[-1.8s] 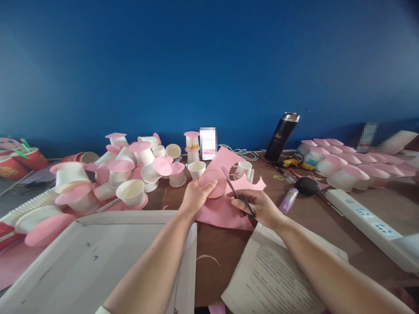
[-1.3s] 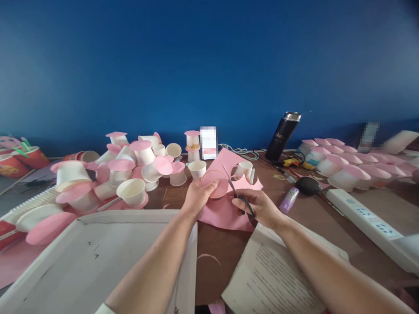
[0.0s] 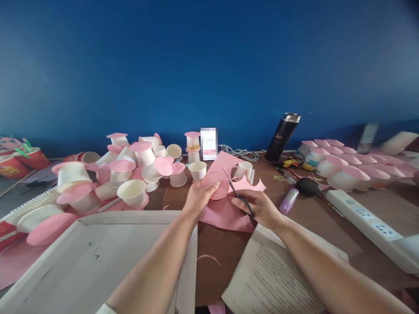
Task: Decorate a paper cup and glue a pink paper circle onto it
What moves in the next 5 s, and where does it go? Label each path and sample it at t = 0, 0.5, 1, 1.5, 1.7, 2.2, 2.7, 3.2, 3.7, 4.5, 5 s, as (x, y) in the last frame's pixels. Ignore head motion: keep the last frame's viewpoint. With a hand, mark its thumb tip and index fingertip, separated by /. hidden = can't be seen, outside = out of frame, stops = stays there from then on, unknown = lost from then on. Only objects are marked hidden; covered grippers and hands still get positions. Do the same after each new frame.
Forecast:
left hand: (220, 182)/(219, 178) (219, 181)/(220, 179) (219, 181)/(219, 179) (217, 180)/(217, 179) (216, 179)/(217, 180) (214, 178)/(212, 185) (213, 177)/(212, 184) (218, 180)/(217, 180) (217, 179)/(216, 181) (219, 181)/(216, 184) (219, 181)/(216, 180)

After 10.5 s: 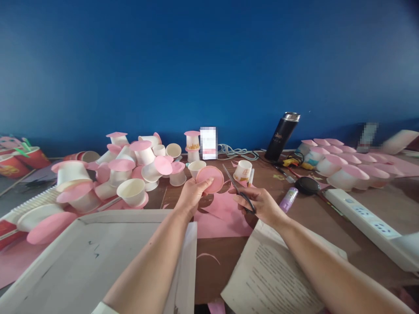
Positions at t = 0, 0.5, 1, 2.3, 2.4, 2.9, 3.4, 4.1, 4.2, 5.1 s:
pink paper circle: (209, 180) (210, 181) (212, 182) (213, 183) (213, 183) (212, 182) (215, 186) stops
left hand: (213, 178)/(212, 179) (214, 179)/(214, 178) (216, 180)/(215, 180) (218, 180)/(215, 180) (218, 180)/(215, 180) (216, 180)/(214, 179) (218, 183)/(217, 182) stops
right hand: (234, 195)/(228, 193) (233, 199)/(228, 199) (232, 200)/(228, 198) (232, 200)/(227, 199) (232, 200)/(226, 198) (233, 197)/(227, 195) (232, 200)/(231, 204) (233, 200)/(231, 205) (233, 200)/(232, 207) (233, 200)/(228, 199)

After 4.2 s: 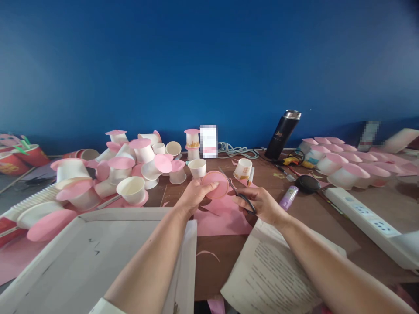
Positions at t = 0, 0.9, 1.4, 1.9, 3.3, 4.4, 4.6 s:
pink paper circle: (215, 185) (213, 185) (213, 186) (213, 185) (214, 185) (213, 185) (208, 177)
left hand: (219, 183)/(219, 180) (216, 182)/(217, 181) (218, 184)/(219, 181) (218, 184)/(219, 181) (218, 184)/(218, 182) (218, 183)/(218, 182) (210, 176)/(210, 177)
right hand: (233, 198)/(232, 204) (233, 198)/(228, 197) (232, 199)/(227, 196) (231, 199)/(228, 197) (231, 201)/(227, 196) (231, 197)/(229, 197) (232, 194)/(229, 193)

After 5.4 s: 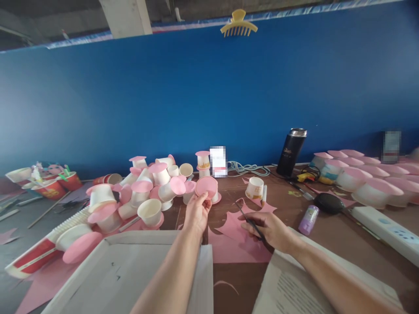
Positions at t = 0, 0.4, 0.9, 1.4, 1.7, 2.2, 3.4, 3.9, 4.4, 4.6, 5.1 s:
pink paper circle: (206, 188) (207, 188) (217, 191) (221, 194) (221, 194) (222, 194) (226, 197) stops
left hand: (208, 192)/(203, 191) (209, 191)/(204, 191) (220, 196)/(216, 194) (221, 199)/(217, 199) (223, 200)/(217, 200) (223, 198)/(219, 200) (226, 200)/(222, 205) (226, 200)/(223, 204) stops
right hand: (242, 223)/(238, 221) (241, 226)/(237, 221) (245, 218)/(238, 214) (245, 220)/(237, 215) (244, 220)/(237, 214) (244, 217)/(238, 214) (244, 216)/(239, 212) stops

